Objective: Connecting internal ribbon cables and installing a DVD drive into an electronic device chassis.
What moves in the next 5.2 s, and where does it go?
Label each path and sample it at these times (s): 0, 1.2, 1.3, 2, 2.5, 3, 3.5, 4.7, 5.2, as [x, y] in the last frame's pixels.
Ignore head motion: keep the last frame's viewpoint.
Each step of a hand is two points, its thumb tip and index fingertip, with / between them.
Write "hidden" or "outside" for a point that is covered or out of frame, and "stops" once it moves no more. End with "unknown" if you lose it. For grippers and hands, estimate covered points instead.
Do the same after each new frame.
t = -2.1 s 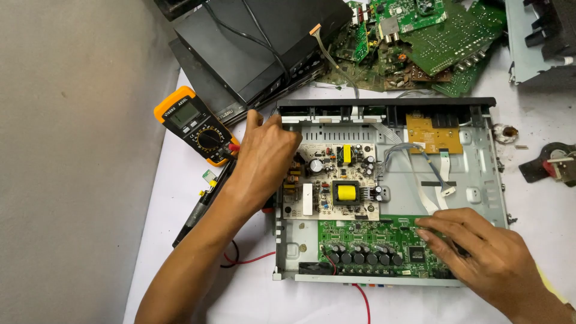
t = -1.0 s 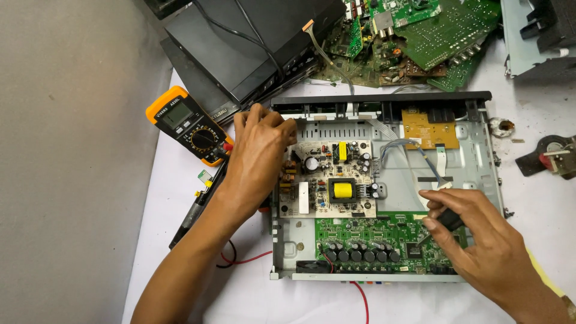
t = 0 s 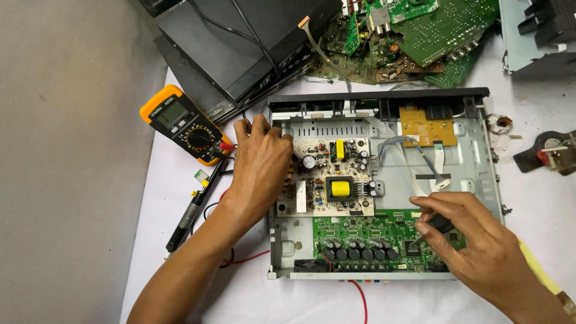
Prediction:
stubby black-handled screwdriver: [435, 225] [295, 140] [291, 141] [281, 134] [277, 137] hidden hidden hidden hidden
left hand: [273, 156]/[277, 156] [272, 145]/[290, 118] [256, 149]/[284, 126] [262, 144]/[282, 104] [259, 140]/[282, 114] [253, 136]/[280, 102] [280, 147]/[277, 127] [266, 149]/[280, 141] [262, 133]/[277, 124]
right hand: [422, 230]/[416, 202] [288, 152]/[276, 118] [284, 147]/[271, 119] [275, 142]/[264, 116] [272, 148]/[260, 123] [265, 147]/[264, 114] [242, 134]/[295, 143] [265, 166]/[256, 161] [257, 161]/[250, 160]

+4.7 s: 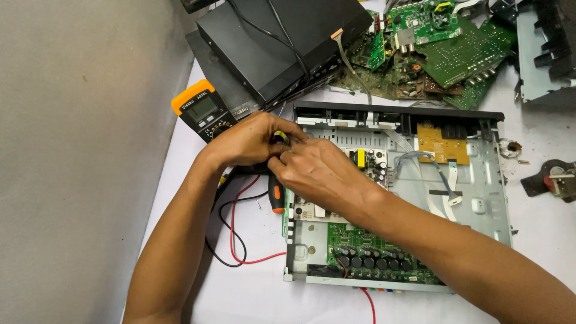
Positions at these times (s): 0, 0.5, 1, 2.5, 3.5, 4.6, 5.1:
stubby black-handled screwdriver: hidden hidden [307, 113] [302, 140] hidden [450, 262] [516, 288]
left hand: [292, 151]/[307, 145] [292, 135]/[307, 127] [292, 140]/[301, 108] [308, 154]/[309, 130] [301, 150]/[311, 132] [297, 146]/[305, 137] [320, 185]/[322, 171]
right hand: [288, 168]/[279, 162] [282, 161]/[274, 160] [308, 131]/[295, 89] [291, 154]/[297, 124] [300, 143]/[303, 130] [469, 260]/[458, 241] [531, 303]/[553, 297]

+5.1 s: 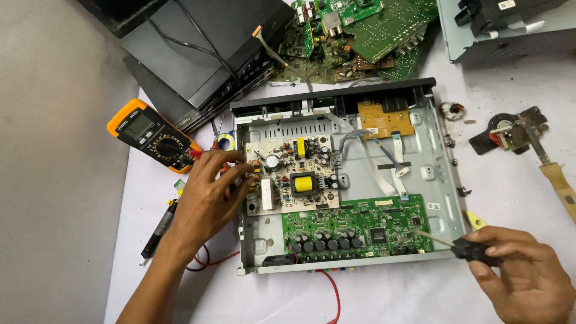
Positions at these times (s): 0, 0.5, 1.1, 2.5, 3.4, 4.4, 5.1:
stubby black-handled screwdriver: [461, 248] [494, 241] [471, 238] [473, 258] [473, 258] hidden hidden
long white ribbon cable: [366, 153] [366, 153] [366, 153] [366, 153] [368, 147] [361, 171] [361, 171]
left hand: [255, 178]/[253, 165] [228, 195]/[234, 182] [213, 158]/[215, 152] [338, 215]/[347, 206] [382, 185]/[378, 180] [336, 193]/[352, 184] [374, 277]/[381, 266]
right hand: [477, 260]/[495, 251] [489, 242]/[507, 250] [481, 243]/[483, 241] [406, 200]/[400, 186] [410, 194]/[407, 185] [408, 193]/[402, 190] [410, 191]/[403, 187]

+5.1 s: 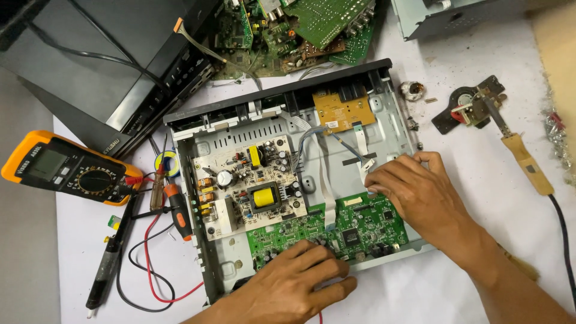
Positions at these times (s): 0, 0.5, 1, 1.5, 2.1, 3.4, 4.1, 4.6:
left hand: [345, 303]/[353, 283] [345, 292]/[350, 283] [344, 283]/[351, 281] stops

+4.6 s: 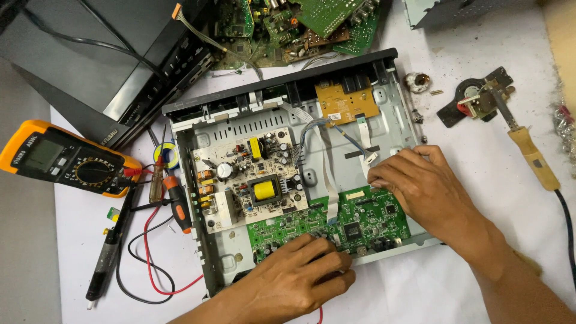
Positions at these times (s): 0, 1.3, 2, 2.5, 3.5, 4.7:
gray wire cable with white connector: [330, 124] [330, 124] [330, 124] [330, 124] [330, 124] [333, 136]
left hand: [345, 278]/[349, 276] [344, 279]/[351, 274] [345, 277]/[351, 274] [344, 280]/[352, 274] [344, 278]/[352, 274] [342, 289]/[354, 274]
right hand: [381, 179]/[372, 176] [379, 181]/[373, 183] [373, 176]/[382, 189] [383, 172]/[385, 191] [374, 184]/[373, 181] [352, 183]/[350, 171]

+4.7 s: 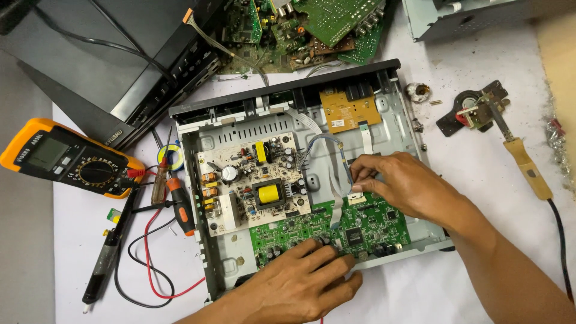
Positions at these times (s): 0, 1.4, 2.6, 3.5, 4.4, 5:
long white ribbon cable: [330, 171] [330, 171] [330, 171] [330, 171] [330, 171] [353, 169]
left hand: [347, 293]/[358, 277] [329, 215]/[331, 193] [338, 224]/[334, 197] [348, 204]/[340, 193] [347, 206]/[341, 193] [301, 130]/[321, 131]
right hand: [354, 189]/[352, 176] [359, 188]/[358, 188] [359, 190]/[355, 185] [362, 184]/[356, 182] [362, 188]/[358, 187] [359, 165]/[352, 159]

